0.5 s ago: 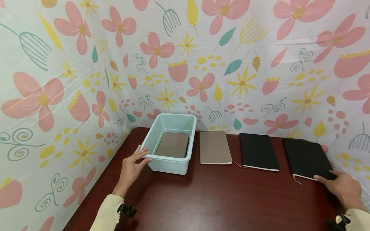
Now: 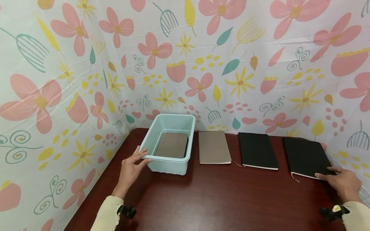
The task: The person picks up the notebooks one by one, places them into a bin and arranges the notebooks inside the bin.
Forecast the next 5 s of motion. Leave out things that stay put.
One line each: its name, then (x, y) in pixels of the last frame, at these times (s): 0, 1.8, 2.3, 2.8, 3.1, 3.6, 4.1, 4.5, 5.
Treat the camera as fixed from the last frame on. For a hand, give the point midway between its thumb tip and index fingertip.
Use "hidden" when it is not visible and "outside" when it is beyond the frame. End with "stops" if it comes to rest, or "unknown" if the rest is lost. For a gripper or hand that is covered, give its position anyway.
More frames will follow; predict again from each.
black notebook: (307, 157) (311, 158) (311, 155) (302, 152) (292, 148) (268, 142) (238, 132) (218, 129) (200, 127)
right hand: (332, 173) (341, 170) (341, 169) (332, 166) (322, 166) (299, 156) (267, 143) (247, 138) (225, 133)

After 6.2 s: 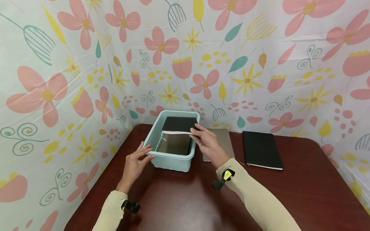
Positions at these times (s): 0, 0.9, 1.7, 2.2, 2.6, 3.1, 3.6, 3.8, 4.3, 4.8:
black notebook: (179, 124) (174, 127) (170, 132) (169, 135) (171, 140) (176, 141) stops
right hand: (201, 127) (192, 125) (185, 128) (185, 128) (184, 130) (193, 131) (219, 134) (235, 138) (266, 147) (278, 154)

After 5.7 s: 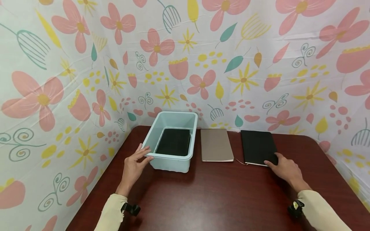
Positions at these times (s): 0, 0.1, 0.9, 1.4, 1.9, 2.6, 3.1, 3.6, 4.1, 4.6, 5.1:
black notebook: (259, 148) (259, 148) (259, 148) (259, 147) (258, 146) (260, 145) (261, 145) (253, 141) (237, 135) (221, 130) (205, 123)
right hand: (277, 158) (276, 158) (275, 158) (278, 157) (274, 155) (283, 153) (287, 154) (282, 153) (268, 145) (249, 136) (229, 127)

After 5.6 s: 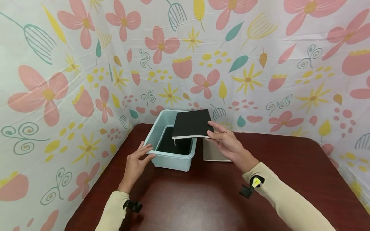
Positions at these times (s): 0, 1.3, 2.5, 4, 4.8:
black notebook: (193, 124) (177, 127) (172, 134) (176, 140) (176, 140)
right hand: (216, 127) (195, 126) (188, 131) (230, 133) (236, 148)

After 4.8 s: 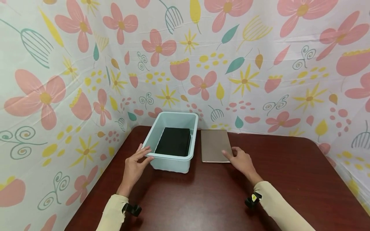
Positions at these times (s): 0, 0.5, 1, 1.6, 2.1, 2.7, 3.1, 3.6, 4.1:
taupe notebook: (216, 146) (216, 146) (216, 146) (215, 146) (215, 145) (217, 143) (221, 144) (223, 144) (223, 136)
right hand: (234, 149) (233, 154) (234, 154) (230, 154) (231, 152) (235, 150) (240, 150) (245, 150) (247, 143)

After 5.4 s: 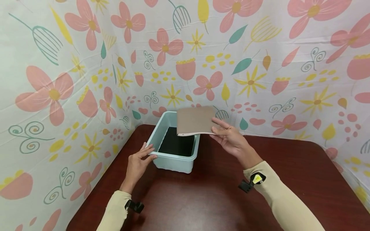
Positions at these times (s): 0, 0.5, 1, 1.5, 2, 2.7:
taupe notebook: (196, 121) (184, 125) (179, 128) (175, 131) (174, 134) (174, 140)
right hand: (219, 123) (206, 127) (198, 127) (193, 127) (188, 131) unknown

